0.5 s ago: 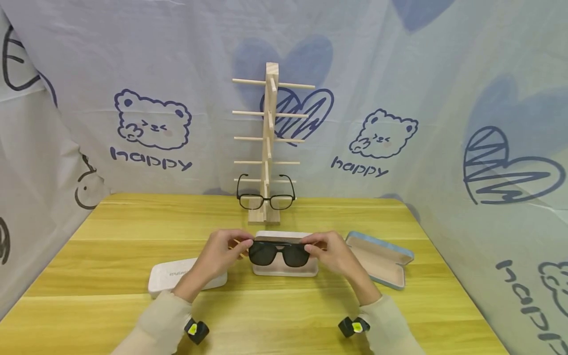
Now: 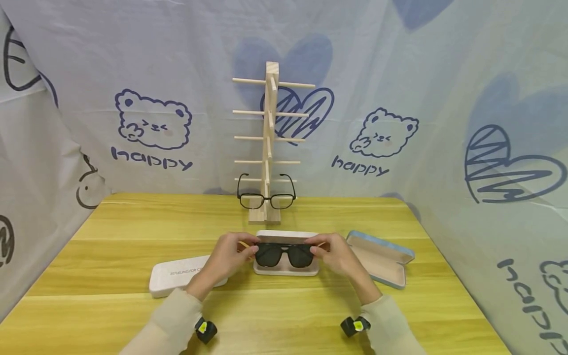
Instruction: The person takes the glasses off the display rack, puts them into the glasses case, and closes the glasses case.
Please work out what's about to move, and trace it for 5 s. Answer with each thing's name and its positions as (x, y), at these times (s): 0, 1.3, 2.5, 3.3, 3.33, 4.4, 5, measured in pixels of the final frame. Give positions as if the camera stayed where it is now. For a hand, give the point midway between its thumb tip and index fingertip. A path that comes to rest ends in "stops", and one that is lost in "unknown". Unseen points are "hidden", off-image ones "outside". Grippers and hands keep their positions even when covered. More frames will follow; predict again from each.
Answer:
left hand: (259, 242) (261, 246) (260, 247) (256, 246) (256, 244) (262, 230) (263, 233)
right hand: (305, 242) (307, 249) (307, 250) (309, 246) (310, 245) (309, 229) (308, 233)

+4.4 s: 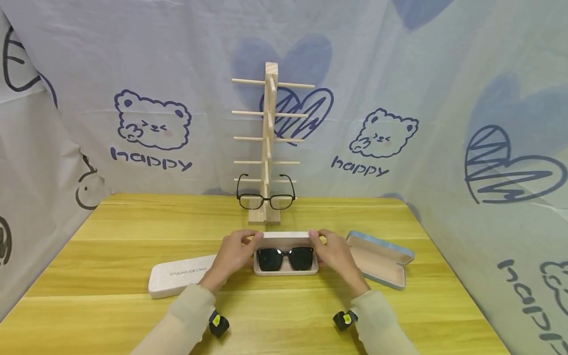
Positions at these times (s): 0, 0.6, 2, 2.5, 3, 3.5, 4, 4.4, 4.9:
left hand: (261, 230) (262, 234) (263, 246) (261, 257) (261, 256) (258, 248) (238, 213) (235, 192) (242, 191)
right hand: (309, 230) (307, 234) (308, 245) (310, 252) (311, 253) (310, 251) (311, 225) (301, 200) (290, 195)

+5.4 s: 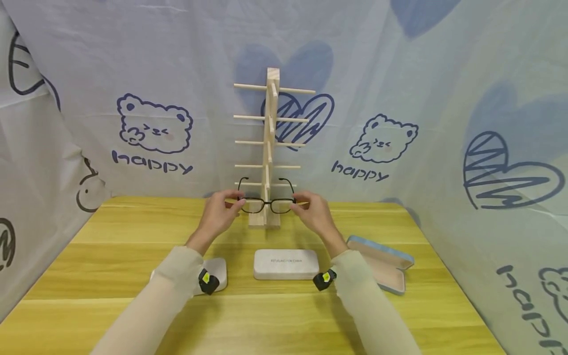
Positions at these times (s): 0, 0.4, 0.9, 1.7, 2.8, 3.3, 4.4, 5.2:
black-framed clear eyeglasses: (267, 203) (266, 202) (267, 208) (272, 216) (272, 222) stops
left hand: (245, 196) (244, 196) (243, 202) (247, 208) stops
right hand: (289, 199) (289, 197) (290, 200) (298, 206) (294, 215) (292, 219) stops

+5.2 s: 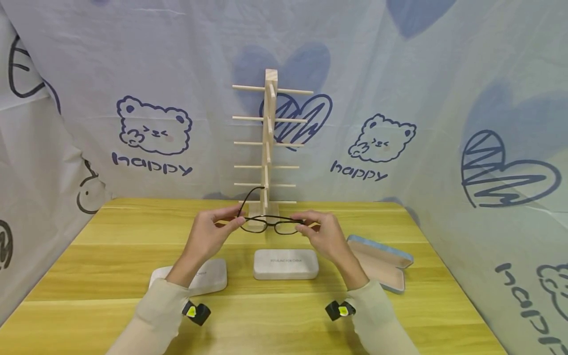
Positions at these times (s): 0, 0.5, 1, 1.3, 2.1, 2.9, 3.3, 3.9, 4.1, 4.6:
black-framed clear eyeglasses: (270, 224) (270, 224) (271, 224) (271, 225) (273, 227) (278, 231) (287, 233) (300, 239) (308, 241) (325, 246)
left hand: (244, 211) (246, 211) (248, 214) (249, 215) (251, 218) (255, 221) (259, 225) (273, 231) (279, 232) (296, 235)
right hand: (290, 220) (290, 219) (291, 220) (291, 220) (292, 221) (298, 223) (306, 225) (321, 231) (327, 233) (344, 240)

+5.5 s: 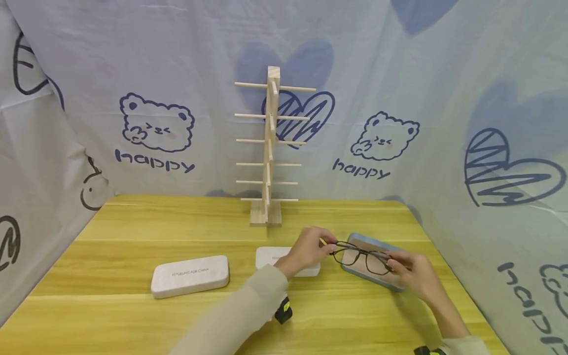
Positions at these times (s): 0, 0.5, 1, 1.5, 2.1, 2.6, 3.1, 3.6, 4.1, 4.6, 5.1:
black-framed clear eyeglasses: (362, 257) (367, 260) (371, 264) stops
blue glasses case: (376, 261) (376, 261) (376, 261) (376, 261) (376, 261) (376, 261) (375, 254) (375, 248) (374, 264) (372, 270) (374, 258)
left hand: (332, 242) (338, 245) (341, 247) (346, 249) (341, 253) (339, 243) (350, 229) (351, 231) (350, 235) (350, 241) (350, 243)
right hand: (379, 254) (385, 258) (388, 263) (392, 264) (389, 265) (399, 261) (405, 243) (396, 246) (394, 253) (394, 259) (395, 260)

